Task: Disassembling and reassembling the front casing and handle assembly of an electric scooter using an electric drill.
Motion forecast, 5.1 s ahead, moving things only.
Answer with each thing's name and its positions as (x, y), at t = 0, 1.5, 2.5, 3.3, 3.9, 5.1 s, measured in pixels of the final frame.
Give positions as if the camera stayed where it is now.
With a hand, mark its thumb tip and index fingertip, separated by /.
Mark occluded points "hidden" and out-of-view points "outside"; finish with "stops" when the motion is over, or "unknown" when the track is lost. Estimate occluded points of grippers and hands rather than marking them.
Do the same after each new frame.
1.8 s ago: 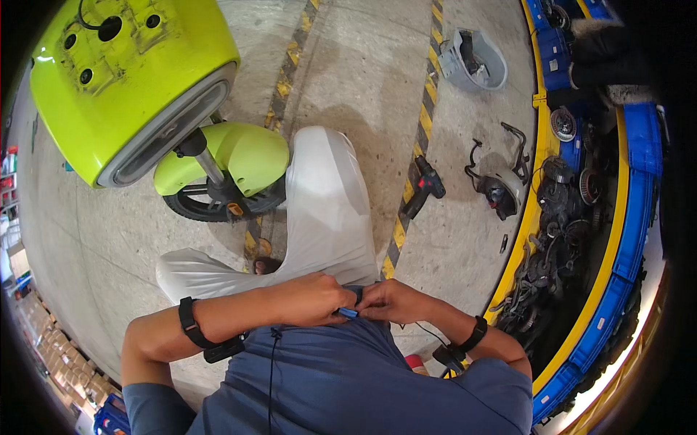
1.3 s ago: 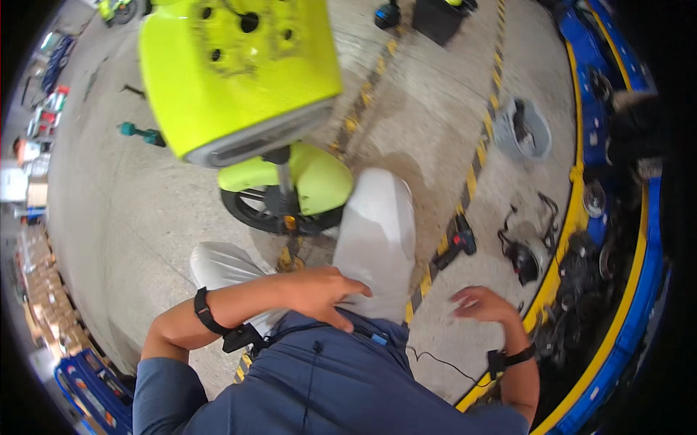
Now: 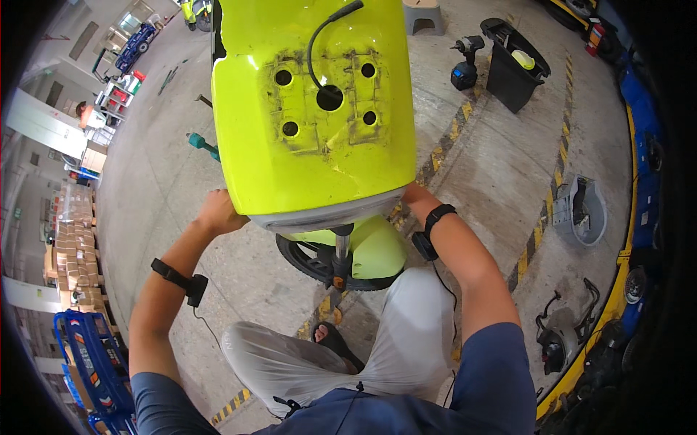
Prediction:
lime green scooter front casing: (316, 120) (521, 334) (570, 288) (553, 380) (499, 386) (512, 387)
curved off-white plastic piece: hidden (376, 151) (376, 151) (436, 225) (436, 252) (493, 252)
left hand: (251, 212)/(251, 198) (351, 308)/(335, 255) (368, 277)/(373, 227) (391, 269)/(409, 265) (414, 297)/(421, 286) (223, 209)/(230, 202)
right hand: (366, 182)/(362, 165) (560, 232)/(541, 223) (618, 286)/(605, 260) (538, 383)/(551, 387) (482, 382)/(495, 379) (486, 306)/(499, 310)

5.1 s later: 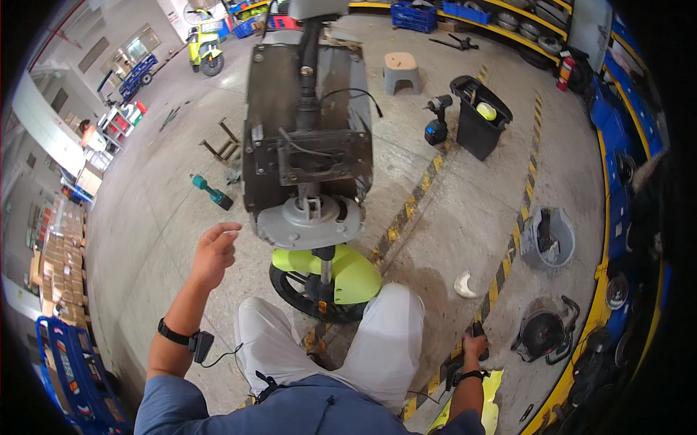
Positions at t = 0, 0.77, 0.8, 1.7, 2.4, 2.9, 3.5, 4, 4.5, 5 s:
blue-black cordless drill with red switch: (470, 348) (487, 335) (487, 335) (487, 335) (480, 342) (496, 315) (539, 310) (549, 349) (528, 324) (443, 193)
left hand: (236, 236)/(242, 232) (272, 240)/(261, 240) (274, 240)/(263, 241) (248, 228)/(242, 234) (247, 228)/(251, 234) (262, 232)/(277, 238) (292, 233)/(292, 239) (292, 238)/(289, 244) (277, 236)/(277, 241) (214, 161)/(222, 156)
right hand: (465, 334)/(479, 337) (412, 256)/(411, 247) (400, 245)/(397, 233) (436, 299)/(441, 292) (469, 346)/(469, 343) (500, 298)/(501, 288) (492, 332)/(519, 314) (502, 345)/(541, 338) (489, 317)/(526, 301) (443, 206)/(467, 163)

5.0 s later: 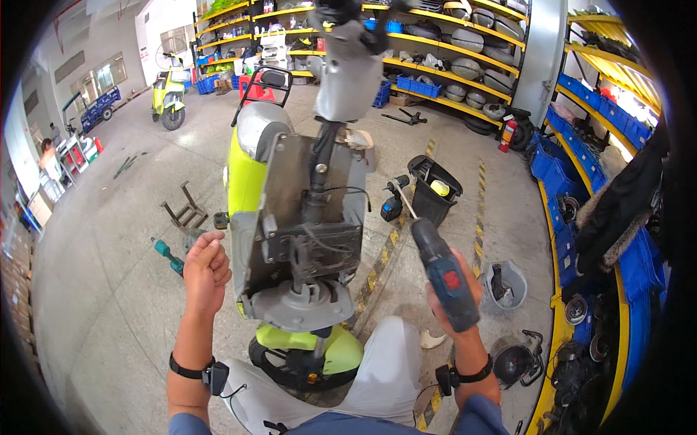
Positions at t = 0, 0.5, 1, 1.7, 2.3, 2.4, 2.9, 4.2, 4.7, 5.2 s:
blue-black cordless drill with red switch: (446, 277) (429, 210) (410, 207) (413, 207) (416, 209) (418, 210) (444, 214) (430, 317) stops
small gray plastic cover: (358, 138) (358, 138) (358, 138) (358, 138) (358, 138) (358, 138) (358, 138) (340, 147) (350, 143) (363, 134)
small off-white plastic piece: hidden hidden hidden hidden hidden hidden hidden (331, 148) (345, 142) (358, 133)
left hand: (214, 241)/(221, 236) (356, 166)/(349, 171) (354, 157)/(352, 158) (350, 152)/(350, 155) (347, 150)/(341, 155) (346, 150)/(342, 156) (343, 160)/(341, 168) (304, 194)/(300, 221) (316, 192)/(308, 217) (329, 193)/(319, 212)
right hand: (432, 283)/(452, 250) (402, 235)/(414, 194) (387, 234)/(402, 194) (383, 234)/(399, 189) (387, 235)/(402, 191) (389, 234)/(403, 190) (414, 238)/(421, 195) (353, 156)/(354, 131) (361, 151)/(361, 132) (375, 139)/(372, 126)

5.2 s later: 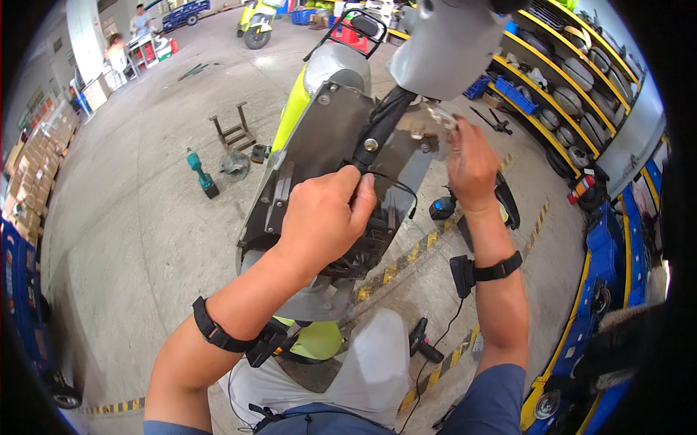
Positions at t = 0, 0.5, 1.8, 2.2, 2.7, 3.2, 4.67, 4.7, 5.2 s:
blue-black cordless drill with red switch: (423, 340) (423, 340) (423, 340) (423, 340) (423, 340) (423, 340) (465, 304) (466, 299) (406, 193)
small gray plastic cover: (444, 120) (442, 114) (489, 264) stops
small off-white plastic piece: (438, 117) (460, 126) hidden (465, 256) stops
left hand: (371, 180)/(348, 199) (366, 178)/(352, 184) (329, 98)/(337, 86) (326, 105)/(336, 86) (333, 100)/(338, 92) (319, 106)/(318, 89) (329, 100)/(322, 87) (332, 102)/(326, 87) (349, 103)/(350, 86)
right hand: (455, 133)/(458, 116) (492, 134)/(481, 142) (412, 136)/(408, 120) (410, 140)/(408, 117) (410, 147)/(404, 121) (407, 172)/(427, 137) (441, 314)/(471, 274) (441, 310)/(473, 267) (376, 217)/(390, 192)

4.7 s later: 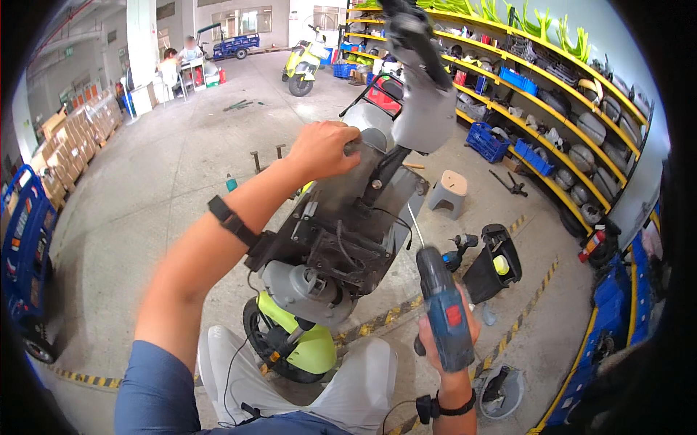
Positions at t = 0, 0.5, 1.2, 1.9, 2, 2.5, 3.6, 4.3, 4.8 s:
blue-black cordless drill with red switch: (444, 312) (386, 212) (342, 210) (354, 216) (351, 217) (332, 220) (428, 313) (394, 406) (395, 411)
scooter handlebar assembly with gray cover: (425, 111) (425, 111) (425, 111) (425, 111) (425, 111) (425, 111) (425, 111) (398, 107) (342, 78)
left hand: (353, 152)/(349, 141) (365, 155)/(367, 142) (356, 151)/(361, 141) (358, 153)/(359, 143) (358, 153)/(359, 143) (354, 156)/(357, 144) (356, 146)/(350, 143) (247, 25)/(250, 11) unknown
right hand: (421, 318)/(450, 284) (372, 230)/(384, 216) (341, 230)/(371, 182) (347, 236)/(372, 188) (347, 235)/(370, 189) (342, 246)/(367, 192) (408, 331)/(449, 291) (387, 414)/(396, 404) outside

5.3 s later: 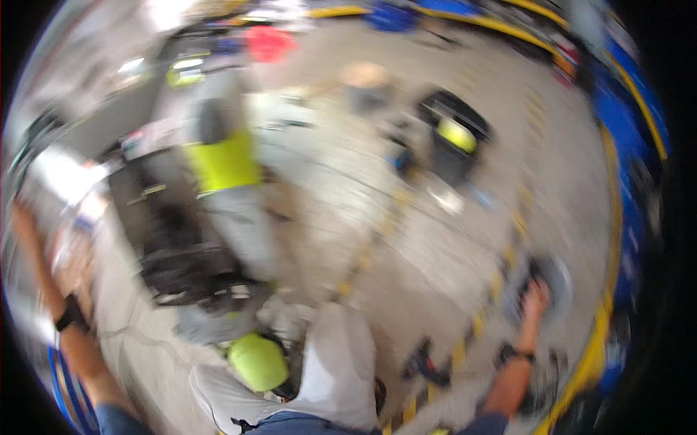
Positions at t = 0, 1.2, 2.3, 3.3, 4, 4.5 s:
black and red impact driver: (531, 285) (557, 258) (194, 166) (188, 148) (192, 258) (247, 275)
scooter handlebar assembly with gray cover: (98, 125) (86, 133) stops
left hand: (62, 170)/(59, 163) (103, 217)/(117, 219) (153, 136)/(168, 131) (149, 147)/(162, 137) (126, 197)/(135, 198) (121, 262)/(128, 256)
right hand: (551, 296)/(556, 291) (576, 261)/(594, 249) (190, 184)/(212, 131) (198, 176)/(200, 142) (241, 270)/(245, 213) (288, 275)/(292, 263)

